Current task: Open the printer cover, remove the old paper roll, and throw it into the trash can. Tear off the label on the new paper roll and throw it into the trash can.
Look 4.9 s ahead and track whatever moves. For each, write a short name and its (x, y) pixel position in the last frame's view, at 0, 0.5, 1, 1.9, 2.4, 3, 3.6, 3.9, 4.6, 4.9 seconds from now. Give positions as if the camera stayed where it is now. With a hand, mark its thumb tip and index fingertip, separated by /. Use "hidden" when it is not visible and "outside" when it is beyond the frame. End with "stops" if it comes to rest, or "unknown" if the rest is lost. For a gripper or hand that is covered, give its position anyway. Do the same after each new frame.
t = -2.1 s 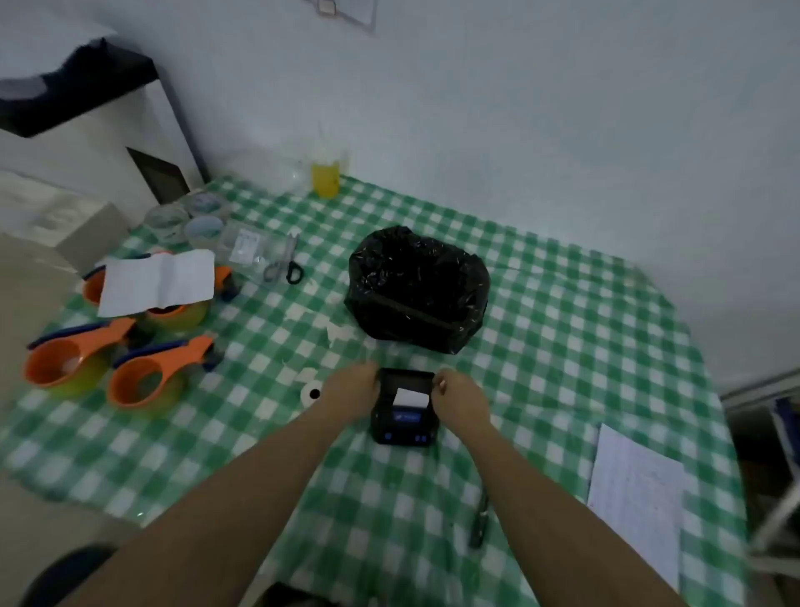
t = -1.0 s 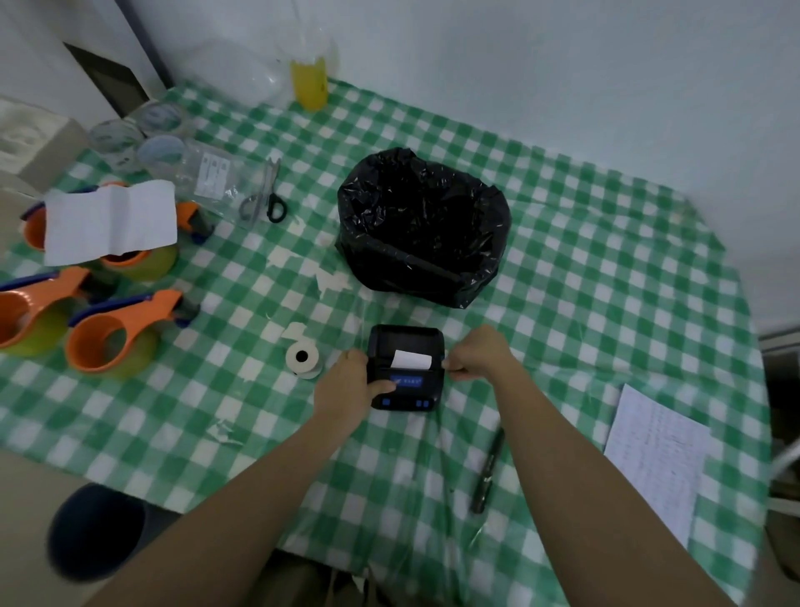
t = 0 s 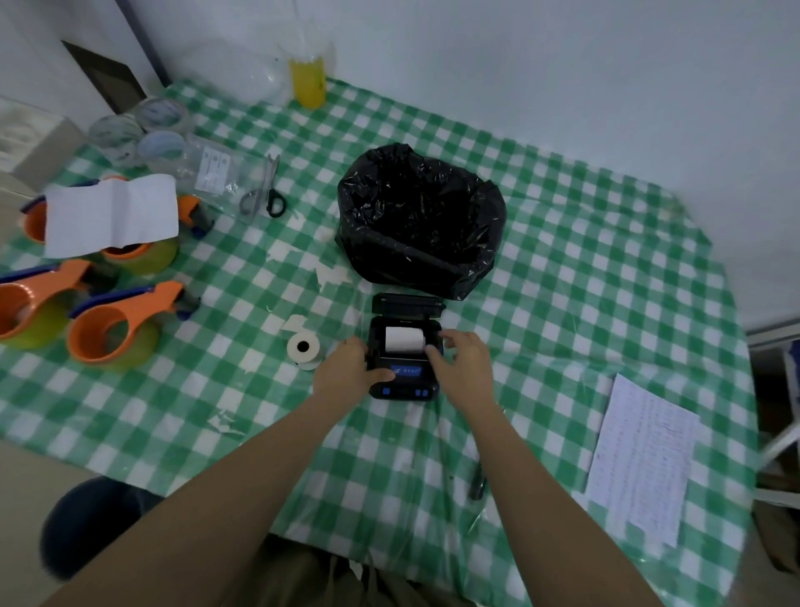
small used paper roll: (404, 339) (418, 286) (425, 207) (427, 220) stops
full white paper roll: (304, 349) (304, 349) (304, 349) (374, 312) (398, 293) (414, 285) (423, 295) (422, 300) (421, 318) (418, 317)
red-bordered white label sticker: hidden hidden hidden (361, 320) (393, 288) (410, 270) (414, 280) (411, 285) (417, 303) (416, 300)
left hand: (392, 371)/(363, 356) (357, 297)/(362, 295) (330, 292)/(323, 277) (367, 281)/(369, 295) (391, 276)/(396, 267) (404, 283)/(404, 242) (410, 293)/(405, 293) (411, 288)/(398, 295) (416, 299)/(404, 304) (410, 301)/(401, 309)
right hand: (429, 347)/(439, 335) (441, 272)/(444, 284) (422, 228)/(432, 217) (381, 320)/(378, 292) (420, 281)/(406, 272) (427, 285)/(424, 265) (420, 287)/(426, 272) (421, 292)/(426, 278) (425, 303)/(424, 309) (425, 300)/(420, 308)

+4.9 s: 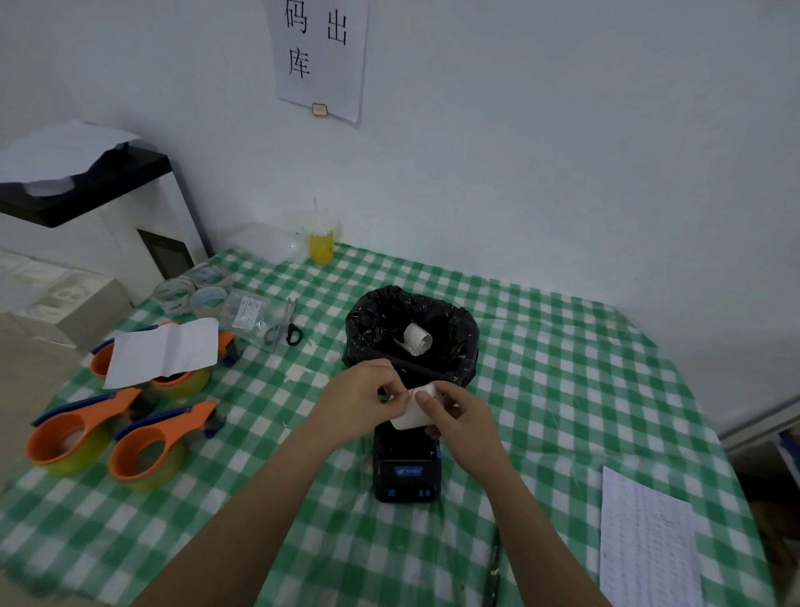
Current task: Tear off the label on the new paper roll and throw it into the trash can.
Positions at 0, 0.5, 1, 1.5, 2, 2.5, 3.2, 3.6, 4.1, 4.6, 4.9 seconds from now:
full white paper roll: (414, 408) (413, 413) (413, 414) (417, 416) (415, 412) (411, 414) (410, 416) (412, 415) (430, 389) (446, 360) (447, 368)
red-bordered white label sticker: (411, 394) (412, 400) (412, 398) (411, 391) (410, 385) (403, 385) (401, 385) (401, 382) (399, 342) (410, 325) hidden
left hand: (407, 396)/(401, 402) (407, 403)/(402, 407) (406, 397)/(409, 401) (411, 395)/(413, 401) (407, 374)/(405, 386) (402, 371)/(401, 380) (397, 369)/(397, 377) (394, 366)/(396, 374) (399, 333)/(392, 335) (406, 325)/(415, 338) (408, 317)/(413, 312)
right hand: (418, 393)/(414, 400) (417, 399)/(413, 399) (419, 395)/(412, 401) (423, 397)/(418, 393) (423, 406)/(418, 392) (418, 411)/(413, 397) (415, 412)/(412, 396) (418, 412)/(415, 398) (438, 388)/(435, 374) (454, 359)/(453, 348) (456, 364)/(456, 356)

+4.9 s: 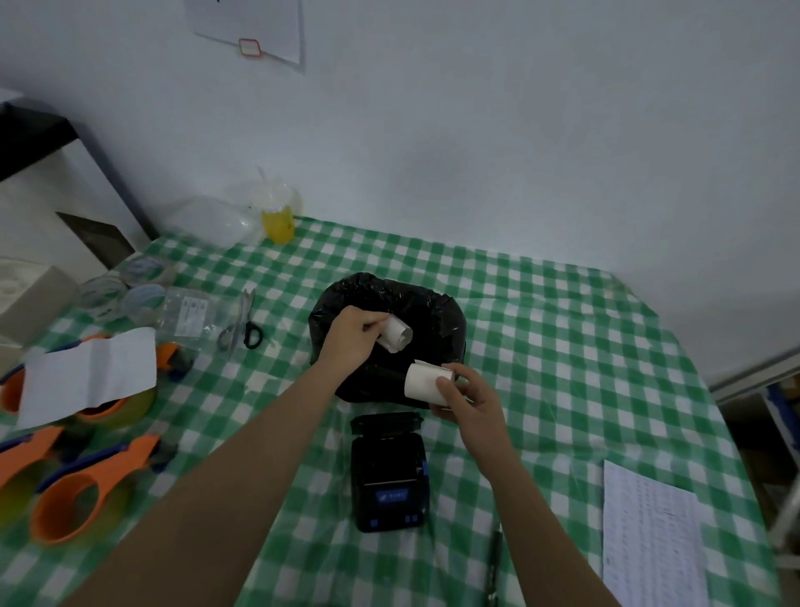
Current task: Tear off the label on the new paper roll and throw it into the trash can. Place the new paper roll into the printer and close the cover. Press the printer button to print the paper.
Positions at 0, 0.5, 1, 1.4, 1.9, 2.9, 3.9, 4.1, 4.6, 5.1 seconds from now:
full white paper roll: (429, 383) (420, 396) (397, 404) (393, 441) (396, 431) (384, 461) (397, 478) stops
left hand: (379, 321)/(385, 312) (425, 410)/(403, 376) (404, 422)/(391, 368) (385, 444)/(409, 413) (388, 418)/(400, 401) (356, 436)/(367, 412) (356, 486)/(372, 450) (359, 491)/(374, 452) (371, 529)/(359, 476) (371, 520)/(360, 482)
right hand: (439, 379)/(440, 366) (430, 399)/(433, 389) (424, 421)/(409, 402) (417, 431)/(417, 423) (411, 420)/(413, 427) (399, 479)/(397, 482) (425, 490)/(410, 456) (429, 490)/(412, 462) (421, 513)/(421, 477) (425, 515)/(425, 477)

